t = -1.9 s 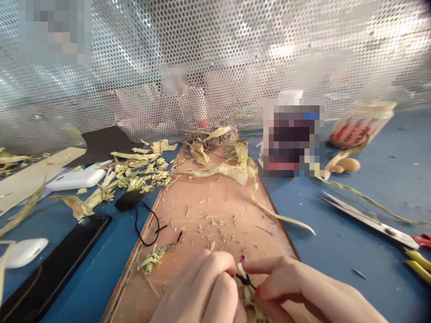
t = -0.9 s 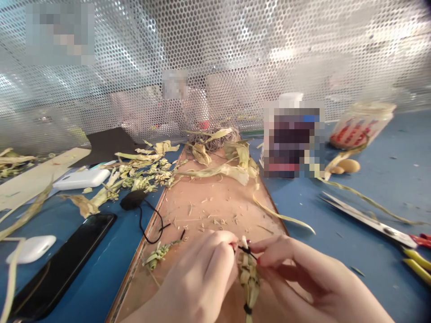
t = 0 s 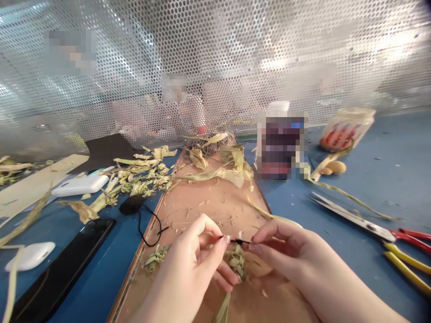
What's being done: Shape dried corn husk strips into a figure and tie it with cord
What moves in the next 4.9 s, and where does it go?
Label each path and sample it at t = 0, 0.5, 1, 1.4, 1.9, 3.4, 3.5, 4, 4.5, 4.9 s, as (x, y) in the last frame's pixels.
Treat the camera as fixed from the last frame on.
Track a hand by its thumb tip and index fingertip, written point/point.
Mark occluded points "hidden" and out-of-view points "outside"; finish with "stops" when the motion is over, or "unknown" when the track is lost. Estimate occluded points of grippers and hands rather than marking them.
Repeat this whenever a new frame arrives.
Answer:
woven corn husk figure: (236, 262) (235, 262) (234, 260) (234, 260) (234, 260) (238, 288) (239, 296) (239, 269) (240, 271) (242, 274)
short black cord: (239, 241) (239, 243) (237, 242) (238, 243) (236, 242) (236, 253) (237, 258) (246, 240) (242, 242) (245, 247)
left hand: (227, 240)/(224, 249) (228, 243)/(227, 251) (231, 245)/(230, 245) (230, 244)/(230, 245) (222, 239)/(219, 251) (226, 238)/(222, 250) (225, 238)/(224, 252) (242, 257)/(229, 222) (255, 275)/(252, 257) (257, 276)/(255, 262)
right hand: (249, 242)/(256, 248) (247, 252)/(256, 262) (248, 257)/(254, 262) (248, 257)/(254, 264) (252, 255)/(244, 244) (246, 259)/(233, 244) (242, 269)/(233, 258) (246, 255)/(244, 247) (254, 242)/(251, 249) (260, 238)/(249, 247)

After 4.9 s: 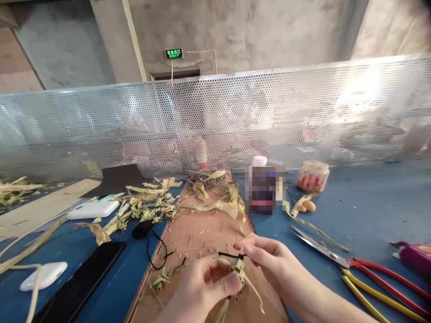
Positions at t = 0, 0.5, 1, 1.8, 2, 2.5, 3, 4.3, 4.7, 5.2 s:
woven corn husk figure: (236, 275) (235, 275) (225, 279) (221, 273) (220, 273) (219, 274) (222, 277) (224, 278) (222, 282) (220, 283)
short black cord: (238, 257) (234, 256) (230, 258) (228, 259) (227, 257) (227, 254) (230, 257) stops
left hand: (244, 273)/(245, 271) (237, 265)/(242, 261) (223, 254)/(224, 267) (221, 243)/(217, 257) (224, 245)/(218, 258) (226, 248)/(220, 261) (227, 250)/(225, 264) (220, 247)/(228, 256) (226, 254)/(229, 261) (234, 258)/(229, 255)
right hand: (246, 248)/(240, 257) (242, 253)/(240, 263) (239, 256)/(237, 267) (247, 271)/(242, 282) (241, 265)/(237, 272) (237, 260)/(232, 226) (231, 263)/(240, 273) (244, 263)/(245, 276) (244, 256)/(242, 259) (244, 259)/(240, 265)

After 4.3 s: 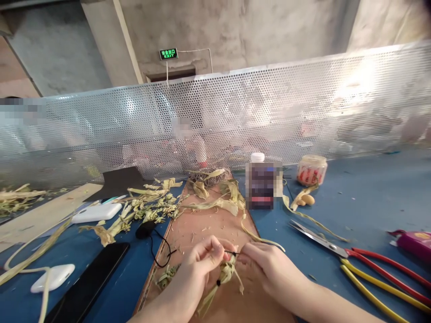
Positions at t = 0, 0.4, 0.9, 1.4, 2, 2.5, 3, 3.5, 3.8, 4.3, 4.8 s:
woven corn husk figure: (226, 272) (224, 275) (221, 276) (220, 279) (228, 283) (224, 284) (224, 286) (227, 291) (228, 289) (230, 292) (232, 302)
short black cord: (232, 254) (231, 250) (233, 251) (233, 255) (239, 263) (233, 261) (233, 259) (233, 263) (234, 259) (234, 262) (236, 269)
left hand: (221, 242)/(229, 251) (226, 249)/(230, 255) (234, 252)/(230, 250) (235, 251)/(234, 255) (238, 264)/(238, 261) (236, 257)/(233, 263) (236, 258)/(235, 261) (235, 256)/(234, 262) (233, 252)/(233, 255) (234, 257)/(235, 260) (237, 260)/(238, 264)
right hand: (245, 257)/(246, 269) (244, 250)/(243, 253) (245, 252)/(241, 259) (245, 260)/(239, 260) (244, 253)/(239, 258) (243, 250)/(242, 256) (239, 262)/(243, 267) (245, 268)/(237, 272) (247, 248)/(247, 258) (238, 258)/(237, 257) (238, 266)/(239, 277)

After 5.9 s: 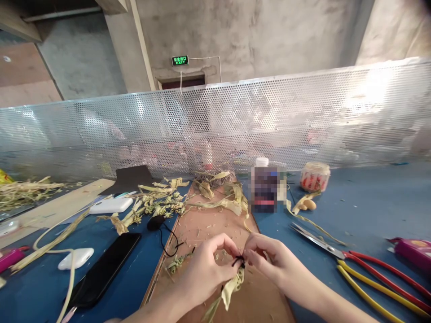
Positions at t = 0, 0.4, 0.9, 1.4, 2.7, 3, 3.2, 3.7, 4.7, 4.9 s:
woven corn husk figure: (232, 284) (231, 277) (231, 277) (226, 277) (231, 280) (230, 284) (229, 285) (224, 289) (233, 258) (234, 258)
short black cord: (240, 260) (239, 259) (238, 258) (239, 257) (232, 266) (234, 274) (232, 274) (228, 276) (236, 242) (235, 240)
left hand: (241, 262)/(238, 258) (237, 259)/(238, 256) (238, 258)/(241, 257) (236, 257)/(239, 257) (220, 267)/(225, 273) (221, 267)/(224, 278) (219, 268)/(220, 279) (218, 265)/(217, 274) (225, 245)/(225, 251) (226, 240)/(225, 247)
right hand: (247, 250)/(250, 265) (246, 258)/(245, 261) (244, 256)/(246, 261) (247, 265)/(249, 265) (242, 268)/(240, 277) (244, 275)/(251, 296) unknown

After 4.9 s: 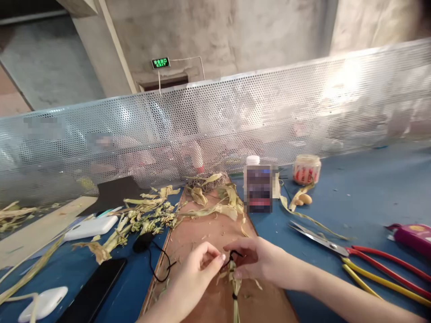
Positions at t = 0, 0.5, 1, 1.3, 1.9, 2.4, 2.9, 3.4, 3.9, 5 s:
woven corn husk figure: (234, 279) (235, 295) (232, 295) (238, 297) (240, 287) (240, 285) (229, 289) (232, 292) (226, 288) (231, 288)
short black cord: (232, 255) (232, 266) (230, 272) (231, 275) (229, 271) (229, 266) (229, 265) (230, 267) (228, 264) (230, 262)
left hand: (223, 257)/(222, 264) (228, 269)/(228, 271) (228, 272)/(226, 276) (230, 278)/(225, 281) (226, 280)/(223, 284) (223, 272)/(221, 279) (219, 268)/(220, 276) (222, 270)/(231, 274) (205, 268)/(224, 271) (210, 267)/(223, 271)
right hand: (236, 278)/(224, 259) (234, 272)/(225, 272) (234, 264)/(234, 271) (235, 269)/(235, 273) (237, 263)/(243, 271) (241, 254)/(244, 263) (241, 267)/(235, 269) (239, 263)/(233, 274) (253, 261)/(239, 273) (250, 260)/(238, 266)

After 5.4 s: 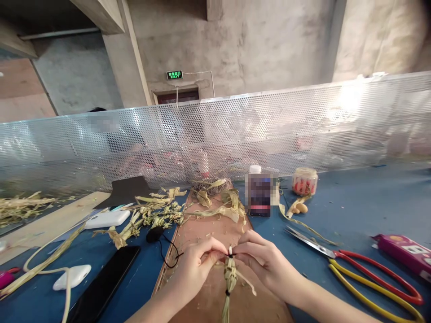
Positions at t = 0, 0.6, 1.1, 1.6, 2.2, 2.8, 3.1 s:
woven corn husk figure: (230, 275) (238, 289) (240, 296) (231, 286) (212, 246) (213, 244) (212, 249)
short black cord: (230, 256) (237, 268) (239, 272) (235, 266) (222, 244) (216, 230) (215, 233)
left hand: (222, 252)/(228, 257) (228, 261)/(236, 268) (229, 261)/(237, 269) (238, 279)/(236, 270) (220, 253)/(222, 241) (211, 238)/(216, 224) (209, 237)/(213, 233)
right hand: (241, 255)/(230, 258) (236, 269)/(222, 261) (238, 271)/(234, 276) (244, 270)/(236, 274) (225, 250)/(227, 254) (219, 237)/(219, 241) (220, 235)/(217, 239)

